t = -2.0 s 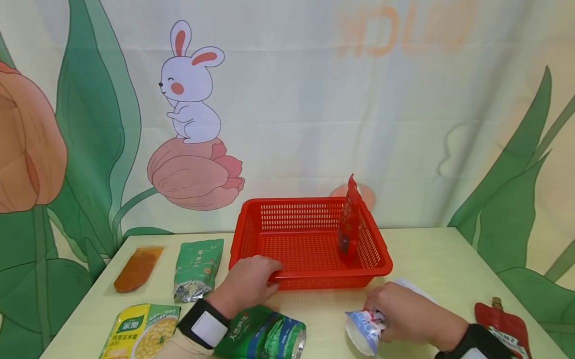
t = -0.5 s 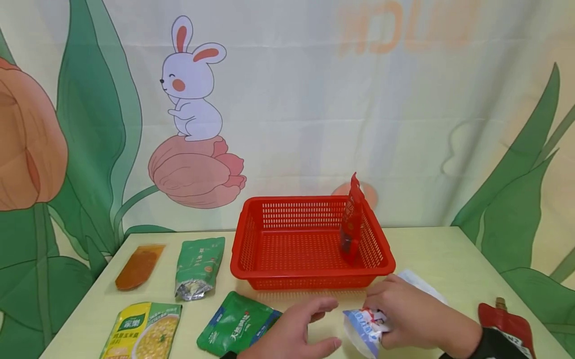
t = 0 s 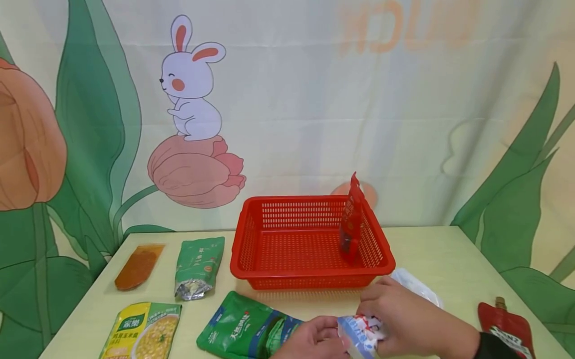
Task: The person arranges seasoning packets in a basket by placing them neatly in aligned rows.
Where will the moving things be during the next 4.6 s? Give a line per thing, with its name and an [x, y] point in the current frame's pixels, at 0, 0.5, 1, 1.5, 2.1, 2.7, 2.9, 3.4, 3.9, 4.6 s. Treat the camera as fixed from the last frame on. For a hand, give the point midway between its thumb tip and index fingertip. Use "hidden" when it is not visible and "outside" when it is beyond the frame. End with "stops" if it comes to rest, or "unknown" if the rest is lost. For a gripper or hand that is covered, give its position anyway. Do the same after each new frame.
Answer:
white and blue salt pouch: [373, 325] [379, 319] [380, 317] [380, 315] [377, 314] [375, 309] [374, 308] [370, 302] [364, 298] [362, 294]
left hand: [333, 313] [345, 319] [353, 328] [352, 326] [351, 325] [346, 314] [343, 308] [340, 305] [336, 301] [334, 301]
right hand: [348, 319] [338, 331] [339, 340] [338, 339] [334, 341] [328, 326] [329, 319] [333, 310] [351, 287] [359, 271]

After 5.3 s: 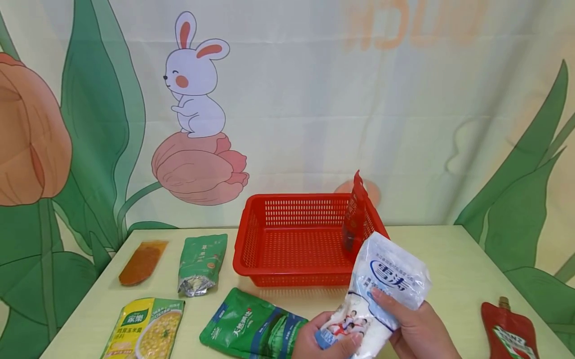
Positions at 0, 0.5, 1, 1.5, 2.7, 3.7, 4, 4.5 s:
white and blue salt pouch: [376, 301] [375, 296] [372, 288] [370, 282] [375, 262] [340, 212] [335, 204] [327, 207]
left hand: [344, 307] [344, 303] [342, 298] [338, 293] [287, 264] stops
right hand: [361, 267] [360, 262] [357, 253] [355, 246] [359, 237] [328, 192] [324, 184] [316, 189]

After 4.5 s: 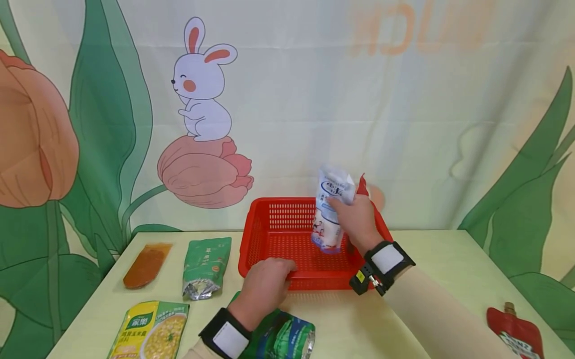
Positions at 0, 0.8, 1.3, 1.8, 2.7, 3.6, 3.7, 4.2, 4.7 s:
white and blue salt pouch: [332, 210] [337, 211] [334, 214] [328, 217] [328, 222] [325, 228] [326, 228] [333, 228] [336, 228]
right hand: [320, 192] [327, 192] [323, 196] [318, 197] [321, 208] [318, 223] [319, 223] [324, 221] [329, 221]

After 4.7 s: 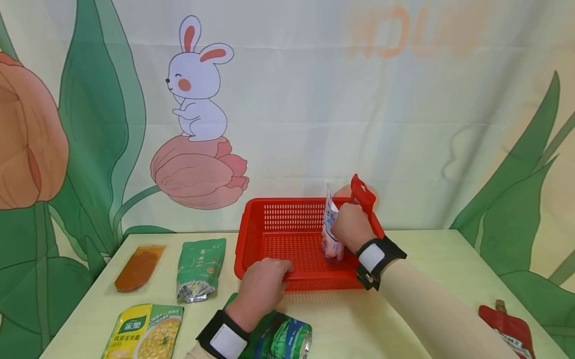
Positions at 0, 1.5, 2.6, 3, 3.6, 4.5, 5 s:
left hand: [285, 267] [285, 268] [285, 268] [286, 269] [290, 269] [271, 291] [231, 297]
right hand: [324, 221] [331, 244] [332, 271] stops

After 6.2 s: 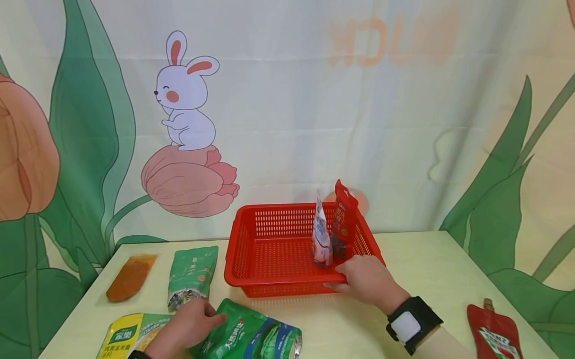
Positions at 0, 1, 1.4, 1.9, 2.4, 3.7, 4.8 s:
left hand: [222, 303] [233, 303] [234, 299] [235, 303] stops

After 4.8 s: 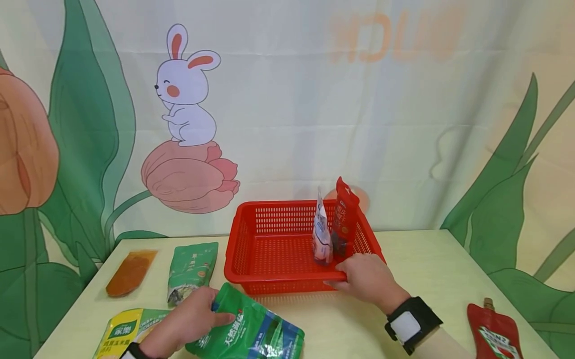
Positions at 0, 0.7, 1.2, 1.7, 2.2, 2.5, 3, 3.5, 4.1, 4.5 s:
green salt pouch with blue stripe: [249, 328] [252, 327] [256, 325] [261, 324] [266, 323] [271, 323] [278, 319] [281, 310] [284, 297] [287, 290]
left hand: [235, 301] [239, 297] [244, 294] [249, 293] [257, 291] [264, 290] [275, 287] [279, 279] [284, 267] [286, 260]

